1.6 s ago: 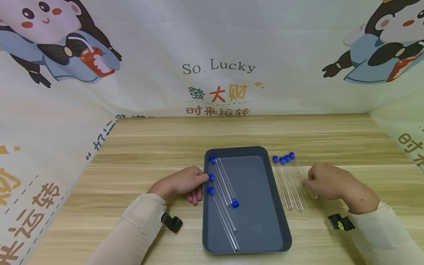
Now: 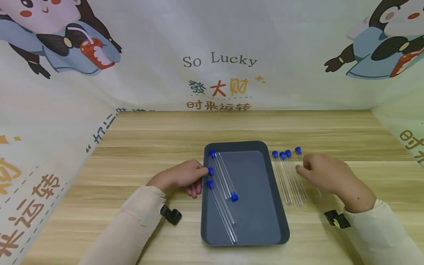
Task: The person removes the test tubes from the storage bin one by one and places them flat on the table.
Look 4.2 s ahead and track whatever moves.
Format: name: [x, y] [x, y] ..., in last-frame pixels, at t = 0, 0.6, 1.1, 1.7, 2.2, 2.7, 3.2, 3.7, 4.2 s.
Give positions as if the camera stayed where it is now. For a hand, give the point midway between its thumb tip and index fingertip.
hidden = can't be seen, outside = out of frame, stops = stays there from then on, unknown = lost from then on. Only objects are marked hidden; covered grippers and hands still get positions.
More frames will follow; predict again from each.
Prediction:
clear test tube with blue cap: [226, 174] [226, 174] [226, 174] [226, 174] [226, 174] [226, 175] [234, 179] [241, 185] [244, 186]
right hand: [292, 168] [274, 171] [247, 164] [225, 164] [221, 171] [222, 177] [230, 180] [233, 187] [228, 187]

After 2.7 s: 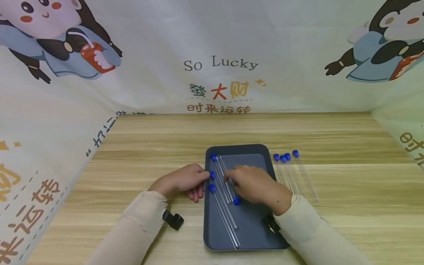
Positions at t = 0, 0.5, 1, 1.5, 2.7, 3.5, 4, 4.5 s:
clear test tube with blue cap: [228, 178] [236, 182] [242, 188] [246, 190] [246, 185] [252, 173] [257, 169] [277, 164]
right hand: [224, 180] [231, 183] [235, 191] [230, 190] [228, 174] [236, 164] [242, 159] [260, 155]

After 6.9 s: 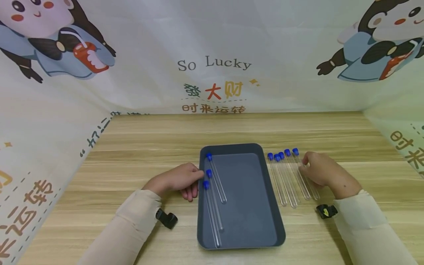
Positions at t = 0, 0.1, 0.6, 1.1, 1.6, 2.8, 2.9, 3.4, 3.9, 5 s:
right hand: [290, 164] [289, 164] [290, 162] [280, 159] [270, 161] [218, 164] [216, 166] [209, 176] [211, 180] [217, 188]

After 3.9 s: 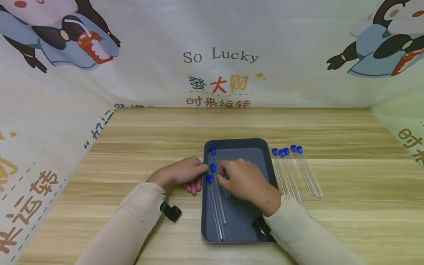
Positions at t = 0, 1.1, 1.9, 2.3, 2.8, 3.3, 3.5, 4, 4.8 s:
clear test tube with blue cap: [221, 174] [221, 175] [223, 176] [222, 170] [225, 162] [231, 159] [233, 158] [240, 152] [252, 149]
right hand: [215, 175] [221, 183] [223, 183] [223, 180] [226, 176] [232, 171] [234, 169] [239, 165] [249, 158]

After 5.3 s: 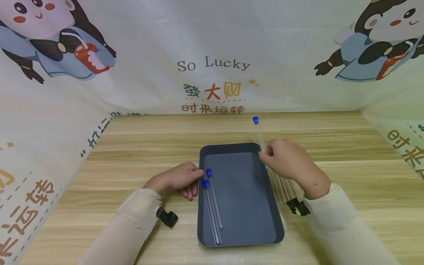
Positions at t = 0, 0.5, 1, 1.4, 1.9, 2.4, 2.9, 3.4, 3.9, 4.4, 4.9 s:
clear test tube with blue cap: [262, 146] [274, 153] [281, 159] [288, 161] [299, 163] [305, 165] [304, 167] [305, 168] [304, 169] [311, 168] [306, 169]
right hand: [257, 157] [269, 162] [276, 166] [280, 167] [291, 166] [295, 166] [296, 171] [297, 174] [296, 174] [292, 169] [286, 161]

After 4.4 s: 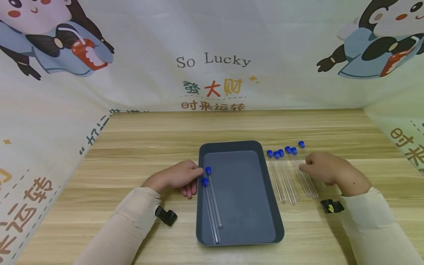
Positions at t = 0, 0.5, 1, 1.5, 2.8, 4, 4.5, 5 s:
clear test tube with blue cap: [215, 199] [215, 199] [215, 199] [215, 199] [215, 199] [219, 196] [231, 197] [237, 196]
right hand: [293, 167] [286, 160] [276, 153] [264, 154] [214, 186] [206, 191] [219, 192] [225, 190]

